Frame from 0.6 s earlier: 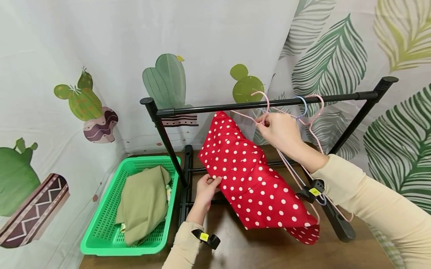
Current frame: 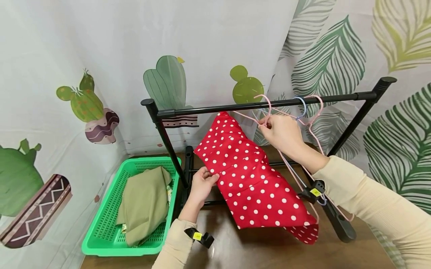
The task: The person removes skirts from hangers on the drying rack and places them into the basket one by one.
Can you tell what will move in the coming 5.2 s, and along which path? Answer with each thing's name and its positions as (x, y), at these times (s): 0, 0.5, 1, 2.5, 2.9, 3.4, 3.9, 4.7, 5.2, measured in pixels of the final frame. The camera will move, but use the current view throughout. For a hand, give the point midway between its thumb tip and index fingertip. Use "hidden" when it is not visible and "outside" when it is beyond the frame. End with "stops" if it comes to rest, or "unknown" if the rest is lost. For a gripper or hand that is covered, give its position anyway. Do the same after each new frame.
red polka-dot skirt: (249, 180) (245, 180) (240, 177) (234, 173) (231, 171) (231, 172) (230, 171) (201, 177) (180, 179)
left hand: (219, 172) (215, 166) (211, 159) (177, 151) (173, 148) (171, 157) (169, 154) (152, 142) (133, 132)
right hand: (263, 125) (265, 130) (262, 131) (271, 133) (272, 132) (266, 128) (268, 131) (268, 127) (272, 127)

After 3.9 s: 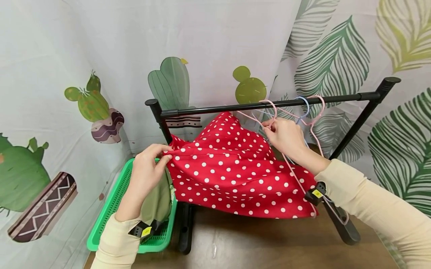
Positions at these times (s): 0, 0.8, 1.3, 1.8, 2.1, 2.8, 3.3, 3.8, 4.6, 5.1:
red polka-dot skirt: (232, 170) (203, 176) (182, 178) (165, 176) (152, 171) (122, 166) (125, 167) (120, 172) (140, 188) (140, 191)
pink wire hanger: (272, 148) (275, 149) (279, 149) (282, 151) stops
left hand: (172, 153) (155, 141) (137, 131) (112, 121) (95, 114) (57, 104) (69, 115) (63, 135) (114, 184) (128, 195)
right hand: (270, 131) (270, 127) (274, 127) (276, 126) stops

